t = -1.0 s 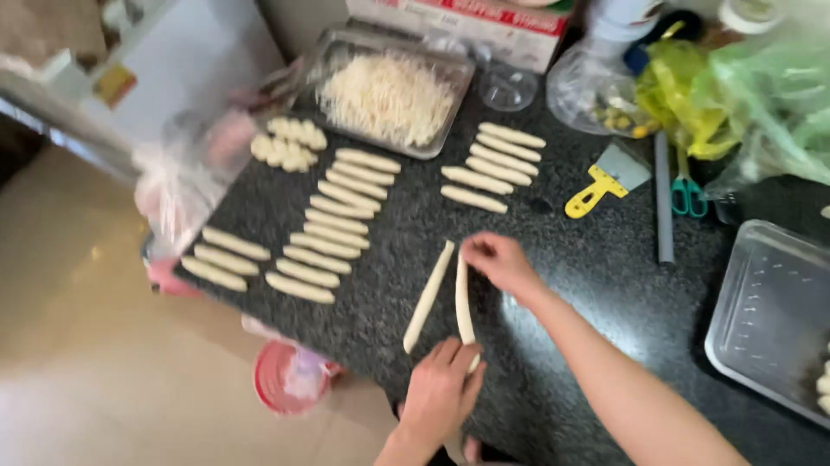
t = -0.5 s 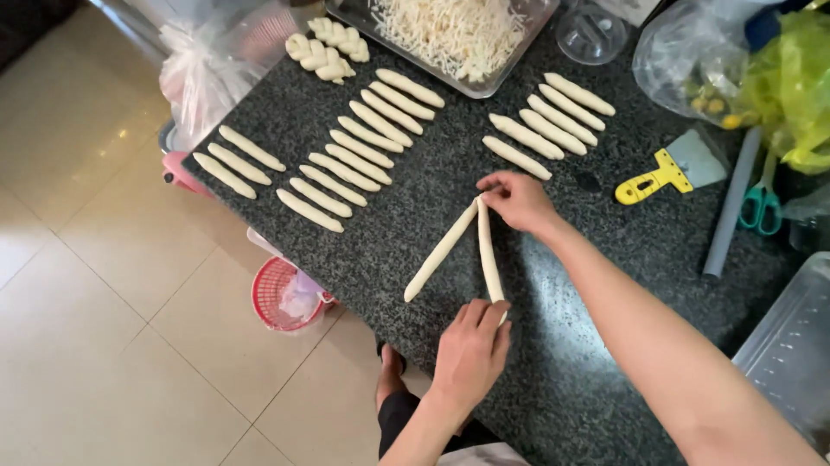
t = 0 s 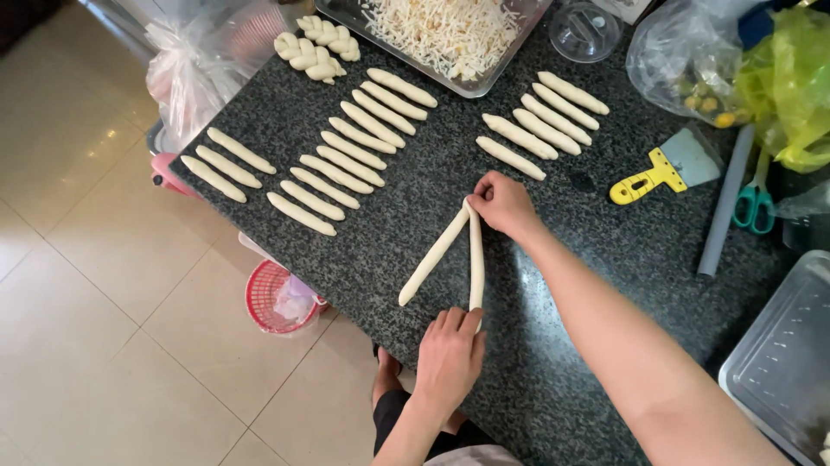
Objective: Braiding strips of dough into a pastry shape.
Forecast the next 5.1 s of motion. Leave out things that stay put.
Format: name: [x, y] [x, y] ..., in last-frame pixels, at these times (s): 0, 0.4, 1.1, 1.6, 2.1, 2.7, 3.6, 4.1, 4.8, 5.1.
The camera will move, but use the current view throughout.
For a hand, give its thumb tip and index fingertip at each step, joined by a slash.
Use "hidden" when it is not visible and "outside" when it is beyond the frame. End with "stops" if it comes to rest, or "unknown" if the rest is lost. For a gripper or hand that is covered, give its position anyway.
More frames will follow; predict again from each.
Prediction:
dough strip: [241, 150] [241, 150] [241, 150] [241, 150] [241, 163] [519, 246] [581, 396] [590, 300] [600, 308] [599, 380]
left hand: [480, 335]/[480, 310] [480, 335]/[484, 310] [485, 344]/[491, 296] [210, 169]/[204, 160] [218, 140]/[204, 133] [512, 258]/[530, 233] [603, 435]/[604, 382] [633, 263]/[625, 219] [621, 274]/[630, 234] [593, 407]/[611, 369]
right hand: [473, 201]/[480, 200] [489, 209]/[476, 192] [477, 215]/[475, 202] [520, 179]/[520, 176] [516, 235]/[517, 222] [688, 344]/[681, 326] [584, 424]/[601, 380] [619, 262]/[642, 228] [624, 283]/[636, 244] [595, 419]/[610, 372]

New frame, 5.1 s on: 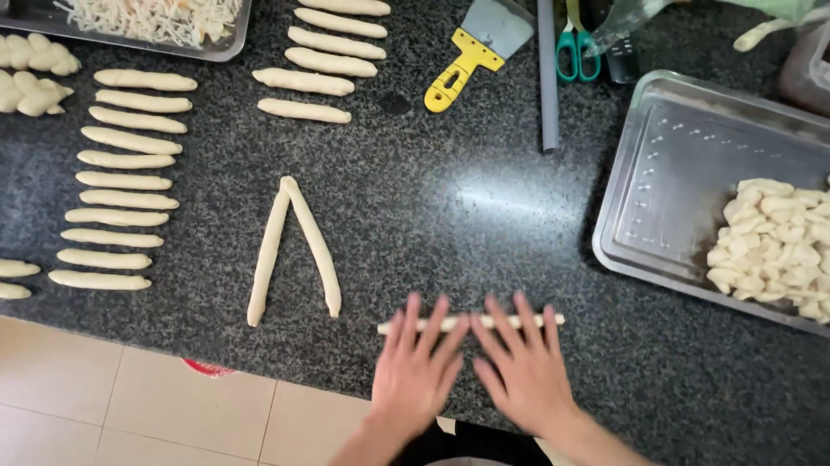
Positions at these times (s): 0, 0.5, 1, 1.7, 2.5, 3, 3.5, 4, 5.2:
dough strip: [469, 322] [471, 316] [470, 270] [478, 297] [461, 325] [236, 259] [222, 230] [225, 226] [209, 222]
left hand: [462, 359]/[467, 315] [459, 351]/[464, 306] [463, 258]/[457, 214] [471, 320]/[455, 270] [419, 382]/[424, 354] [151, 332]/[152, 308] [109, 283]/[113, 260] [104, 278]/[110, 255] [126, 254]/[134, 235]
right hand: [476, 363]/[473, 314] [480, 358]/[463, 313] [484, 272]/[471, 230] [491, 317]/[498, 261] [528, 312]/[519, 302] [293, 226]/[294, 227] [275, 197]/[281, 183] [279, 190]/[288, 193] [308, 290]/[326, 281]

